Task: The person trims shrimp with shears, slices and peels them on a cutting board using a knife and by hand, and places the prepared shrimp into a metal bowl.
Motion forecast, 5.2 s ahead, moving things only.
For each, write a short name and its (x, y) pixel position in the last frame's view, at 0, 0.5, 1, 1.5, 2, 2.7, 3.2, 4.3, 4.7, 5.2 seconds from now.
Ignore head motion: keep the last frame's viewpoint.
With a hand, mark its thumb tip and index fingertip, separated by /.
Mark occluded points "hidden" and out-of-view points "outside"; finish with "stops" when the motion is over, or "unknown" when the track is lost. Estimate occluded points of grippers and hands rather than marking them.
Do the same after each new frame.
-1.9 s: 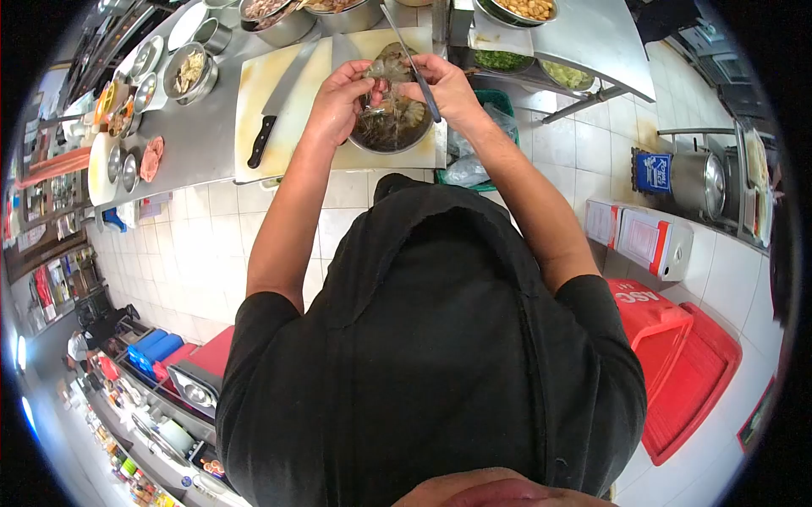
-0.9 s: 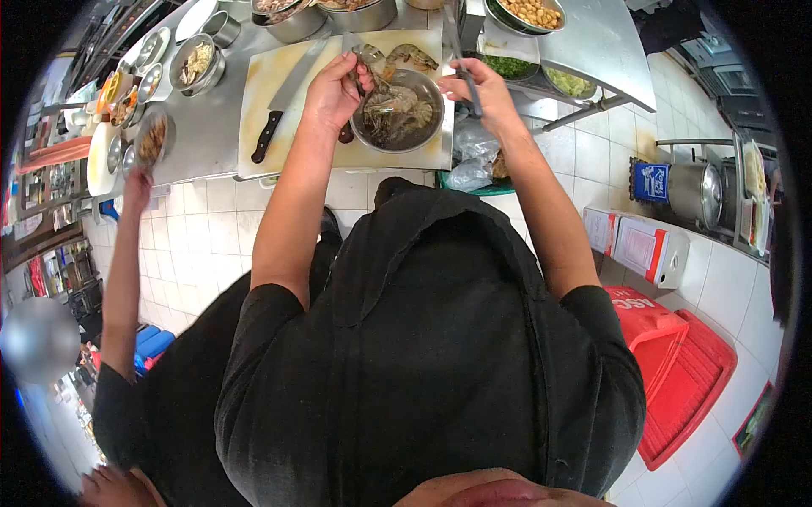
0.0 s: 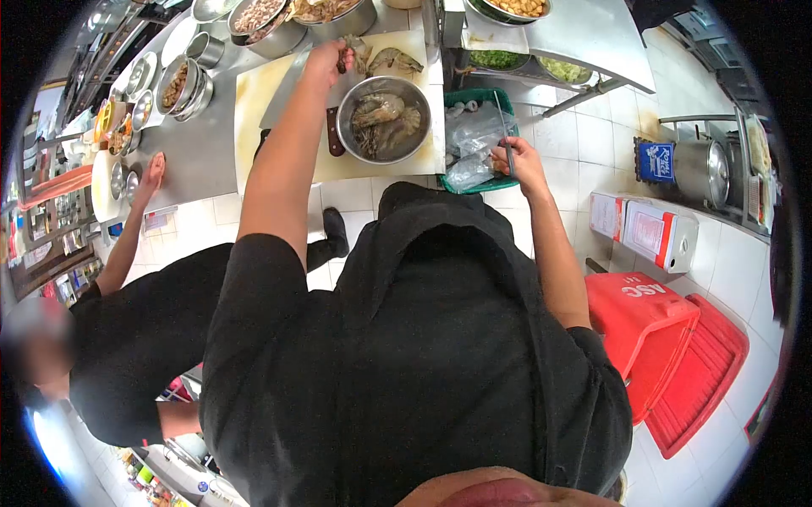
kitchen shears with dark handles: (506, 139) (517, 164) (505, 137) (482, 87) (478, 105) (473, 105) (454, 102) (460, 133) (455, 131) (443, 134)
raw grey shrimp: (395, 58) (400, 56) (401, 50) (403, 43) (395, 66) (398, 77) (369, 86) (398, 130) (381, 120) (378, 133)
left hand: (344, 43)/(348, 44) (381, 54)/(382, 37) (388, 55)/(386, 42) (379, 48)/(386, 34) (373, 67)/(382, 52) (377, 80)/(390, 62) (360, 91)/(375, 70) (378, 124)/(391, 111) (364, 120)/(371, 104) (366, 129)/(372, 117)
right hand: (492, 149)/(499, 143) (501, 160)/(509, 156) (491, 148)/(496, 136) (475, 102)/(476, 104) (475, 126)/(484, 129) (471, 129)/(470, 126) (455, 130)/(456, 123) (468, 158)/(470, 151) (463, 156)/(467, 153) (452, 157)/(458, 155)

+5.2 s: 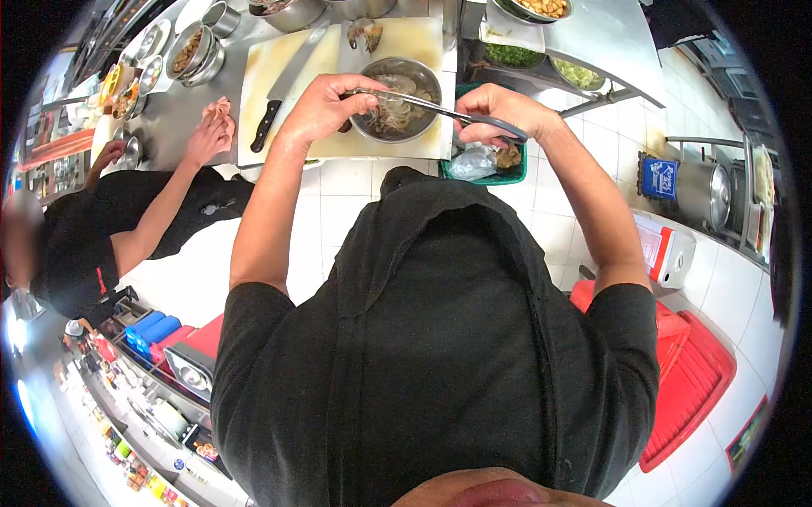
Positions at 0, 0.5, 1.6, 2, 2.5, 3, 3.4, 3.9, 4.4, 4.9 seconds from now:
kitchen shears with dark handles: (454, 114) (442, 110) (499, 131) (502, 107) (442, 64) (410, 51) (453, 117) (457, 114) (443, 108) (439, 102)
raw grey shrimp: hidden hidden (417, 100) (424, 94) (426, 86) (403, 83) (385, 84) (389, 76) (384, 75) (377, 78)
left hand: (377, 101)/(385, 91) (375, 108)/(383, 98) (414, 117)/(420, 98) (424, 108)/(423, 82) (422, 99)/(415, 70) (384, 78)/(388, 66) (363, 76)/(371, 69) (366, 66)/(375, 56) (364, 68)/(374, 58) (358, 73)/(369, 59)
right hand: (461, 138)/(467, 137) (448, 131)/(457, 131) (490, 142)/(487, 143) (486, 112)/(481, 108) (429, 74)/(428, 69) (401, 68)/(403, 54) (450, 130)/(457, 140) (451, 125)/(453, 130) (437, 124)/(437, 124) (434, 120)/(435, 122)

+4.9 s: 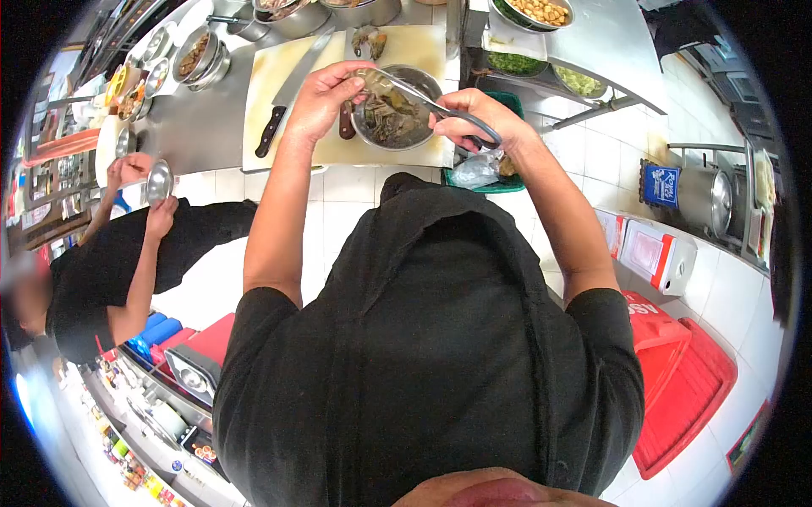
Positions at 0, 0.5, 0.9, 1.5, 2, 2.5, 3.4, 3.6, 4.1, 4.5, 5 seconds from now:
kitchen shears with dark handles: (441, 110) (448, 122) (452, 119) (456, 122) (449, 116) (433, 104) (476, 88) (526, 79) hidden hidden hidden
raw grey shrimp: (381, 86) (388, 97) (392, 101) (391, 109) (388, 110) (381, 103) (353, 77) (360, 73) (351, 71) (302, 95) (255, 124)
left hand: (362, 81)/(373, 67) (374, 94)/(382, 83) (374, 98)/(386, 85) (368, 101)/(376, 92) (367, 106)/(375, 97) (358, 94)/(366, 87) (342, 68)/(347, 60) (340, 65)/(347, 56) (330, 72)/(334, 59) unknown
right hand: (436, 128)/(437, 130) (448, 143)/(450, 144) (447, 140)/(453, 140) (458, 145)/(463, 143) (448, 137)/(457, 137) (438, 126)/(448, 125) (484, 139)/(486, 94) (532, 98)/(525, 73) unknown

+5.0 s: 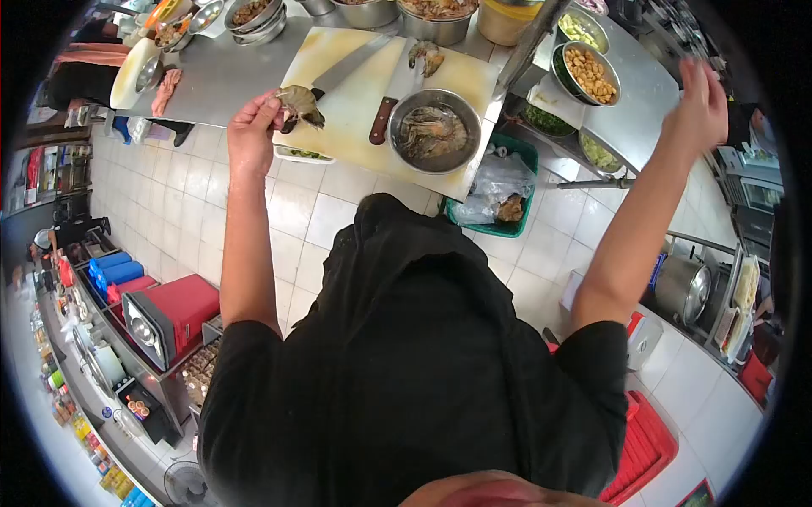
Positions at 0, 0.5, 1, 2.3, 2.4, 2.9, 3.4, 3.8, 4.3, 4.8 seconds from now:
black-handled chef's knife: (334, 76) (334, 76) (354, 97) (276, 181) (293, 181) (536, 162) (510, 218) (366, 201) (336, 139) (334, 146)
raw grey shrimp: (301, 101) (246, 85) (219, 112) (205, 113) (209, 108) (296, 103) (317, 89) (318, 90) (316, 96) (313, 96)
left hand: (275, 100)/(278, 91) (230, 82)/(236, 75) (204, 112)/(211, 104) (181, 112)/(189, 104) (187, 106)/(195, 99) (282, 87)/(288, 88) (308, 73)/(313, 75) (313, 74)/(317, 67) (315, 87)/(318, 79) (312, 90)/(317, 83)
right hand: (697, 65)/(697, 63) (304, 111)/(315, 102) (326, 125)/(352, 114) (288, 205)/(279, 181) (305, 211)/(294, 181) (515, 199)/(533, 176) (482, 239)/(495, 228) (342, 237)/(347, 221) (328, 158)/(341, 130) (328, 166)/(338, 135)

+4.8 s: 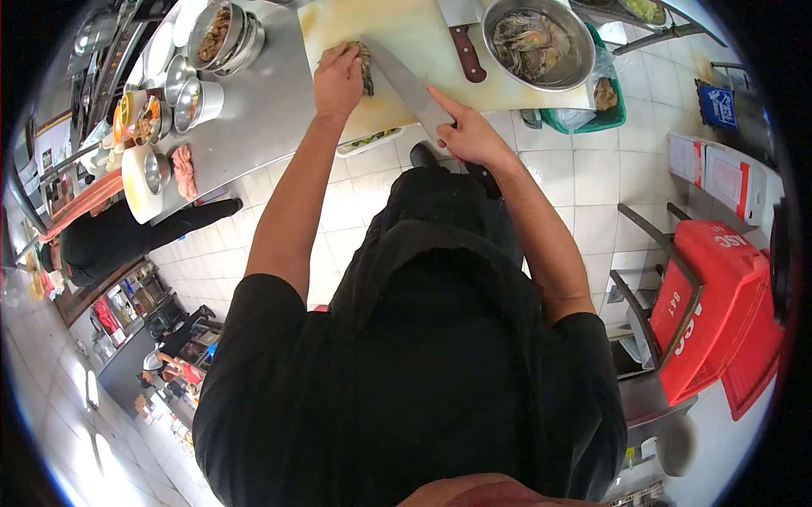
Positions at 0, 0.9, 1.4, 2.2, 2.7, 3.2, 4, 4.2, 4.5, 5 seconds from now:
black-handled chef's knife: (425, 106) (421, 110) (421, 116) (398, 116) (405, 119) (412, 117) (414, 126) (417, 127) (436, 145) (405, 42)
left hand: (358, 59)/(357, 50) (358, 59)/(357, 50) (355, 65)/(355, 55) (352, 66)/(352, 56) (348, 77)/(344, 64) (352, 81)/(349, 64) unknown
right hand: (445, 130)/(431, 91) (440, 132)/(426, 91) (440, 140)/(425, 98) (411, 138)/(403, 97) (427, 148)/(413, 105) (435, 134)/(412, 98) (434, 143)/(415, 103) (441, 147)/(421, 104) (471, 169)/(440, 121) (424, 78)/(419, 57)

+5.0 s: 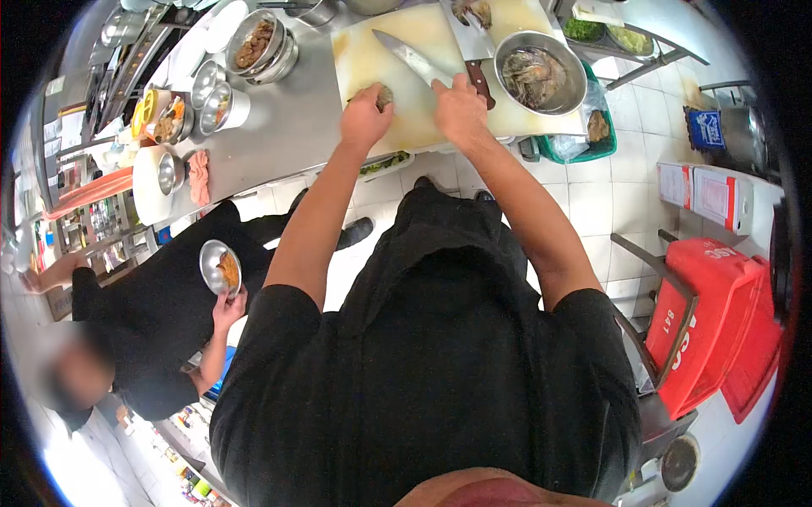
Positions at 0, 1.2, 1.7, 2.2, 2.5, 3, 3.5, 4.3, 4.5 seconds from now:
raw grey shrimp: (383, 96) (439, 68) (544, 36) (535, 16) (489, 11) (488, 25) (520, 23) (447, 31) (397, 67)
left hand: (389, 103)/(382, 87) (421, 69)/(424, 41) (540, 36)/(531, 13) (531, 19)/outside (492, 14)/outside (480, 23)/outside (521, 27)/outside (449, 30)/(436, 5) (396, 56)/(390, 42)
right hand: (444, 103)/(440, 85) (446, 52)/(451, 49) (562, 41)/(559, 39) (554, 18)/(557, 17) (519, 20)/(515, 13) (526, 31)/(514, 33) (544, 37)/(537, 43) (609, 130)/(614, 131) (613, 132)/(617, 123)

